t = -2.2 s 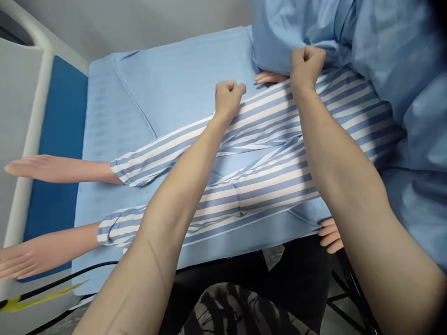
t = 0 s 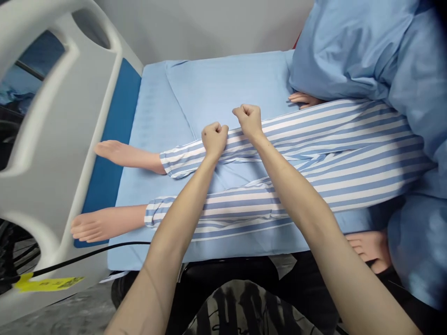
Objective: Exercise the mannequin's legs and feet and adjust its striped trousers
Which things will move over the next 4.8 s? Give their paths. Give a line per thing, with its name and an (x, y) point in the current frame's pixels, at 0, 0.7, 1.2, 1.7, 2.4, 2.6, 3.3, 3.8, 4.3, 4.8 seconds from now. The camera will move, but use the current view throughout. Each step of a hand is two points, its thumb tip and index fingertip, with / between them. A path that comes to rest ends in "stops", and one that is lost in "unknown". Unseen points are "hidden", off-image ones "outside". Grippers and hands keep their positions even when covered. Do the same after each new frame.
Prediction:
left hand: (225, 125)/(217, 133) (260, 127)/(255, 132) (276, 114)/(269, 120) (294, 110)/(288, 117) (256, 154)/(251, 163) (225, 176)/(222, 187) (167, 205)/(167, 216) (181, 199)/(182, 210) (208, 201)/(204, 214) (259, 204)/(252, 214)
right hand: (236, 103)/(248, 112) (290, 94)/(301, 102) (317, 80)/(323, 95) (341, 72)/(353, 82) (308, 118)/(316, 128) (274, 142)/(284, 155) (162, 200)/(182, 209) (195, 195)/(214, 205) (237, 187)/(250, 201) (290, 184)/(300, 200)

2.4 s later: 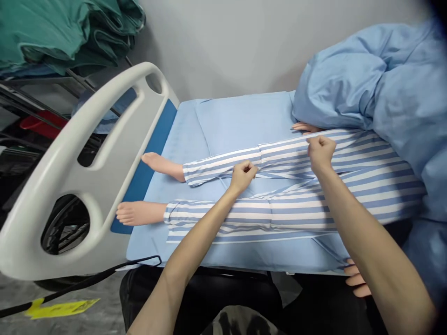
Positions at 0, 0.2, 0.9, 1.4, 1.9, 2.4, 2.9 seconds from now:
left hand: (257, 169)/(253, 176) (231, 184)/(228, 193) (183, 203)/(182, 213) (195, 200)/(194, 210) (215, 203)/(211, 214) (257, 210)/(250, 218) (296, 204)/(289, 211)
right hand: (303, 143)/(310, 151) (272, 160)/(280, 171) (181, 198)/(194, 207) (206, 195)/(220, 206) (238, 192)/(249, 206) (282, 194)/(293, 209) (350, 182)/(357, 201)

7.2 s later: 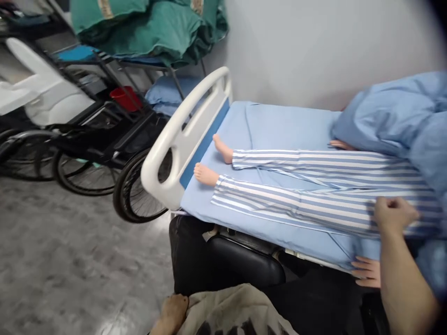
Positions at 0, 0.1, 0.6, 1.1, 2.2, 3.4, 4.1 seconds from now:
left hand: (182, 310)/(188, 308) (194, 292)/(199, 292) (252, 181)/(246, 189) (233, 161)/(228, 170) (264, 174)/(257, 181) (339, 187)/(330, 195) (352, 203)/(343, 207)
right hand: (382, 201)/(388, 207) (381, 202)/(386, 207) (304, 180)/(308, 192) (238, 166)/(243, 176) (280, 172)/(279, 185) (381, 187)/(370, 201) (382, 191)/(383, 206)

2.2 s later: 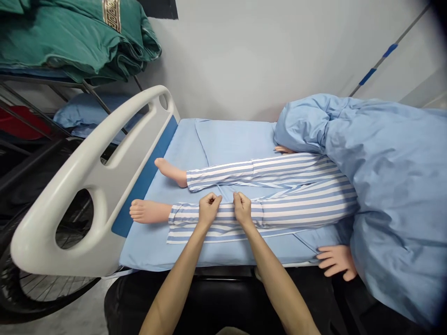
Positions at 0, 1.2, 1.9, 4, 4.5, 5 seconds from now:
mannequin leg in striped trousers: (247, 171) (247, 171) (247, 171) (242, 173) (241, 166) (232, 127)
left hand: (222, 196)/(216, 206) (290, 193)/(285, 202) (303, 204)/(298, 209) unknown
right hand: (237, 192)/(240, 205) (318, 185)/(314, 198) (319, 186)/(323, 199) (178, 190)/(181, 179) (174, 177)/(178, 167) (183, 98)/(190, 85)

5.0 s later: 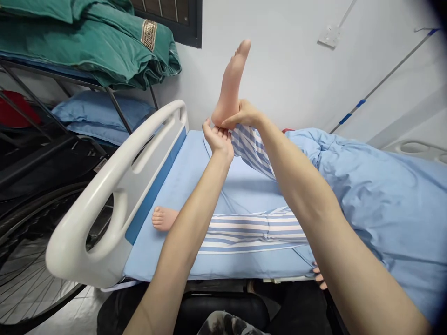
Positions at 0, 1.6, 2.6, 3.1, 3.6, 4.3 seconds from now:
mannequin leg in striped trousers: (253, 149) (258, 171) (254, 184) (252, 188) (269, 169) (269, 166)
left hand: (204, 121)/(220, 115) (182, 193)/(195, 189) (178, 189)/(190, 185) (181, 194)/(192, 189) (194, 152)/(199, 149) (195, 139)/(204, 136)
right hand: (223, 124)/(226, 113) (199, 157)/(203, 147) (194, 189)/(196, 177) unknown

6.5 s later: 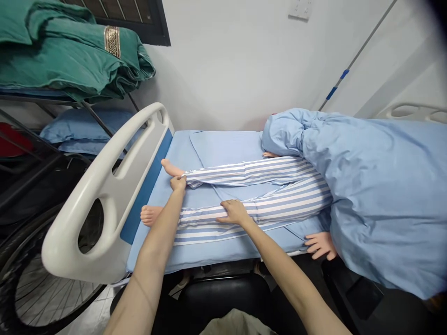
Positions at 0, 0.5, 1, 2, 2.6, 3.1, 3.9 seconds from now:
mannequin leg in striped trousers: (251, 211) (251, 211) (251, 211) (245, 215) (255, 212) (273, 172) (251, 220)
right hand: (217, 220)/(222, 208) (217, 222)/(223, 207) (215, 223)/(216, 208) (192, 223)/(191, 214) (183, 215)/(186, 200) (221, 134)/(224, 118) (187, 232)/(188, 219)

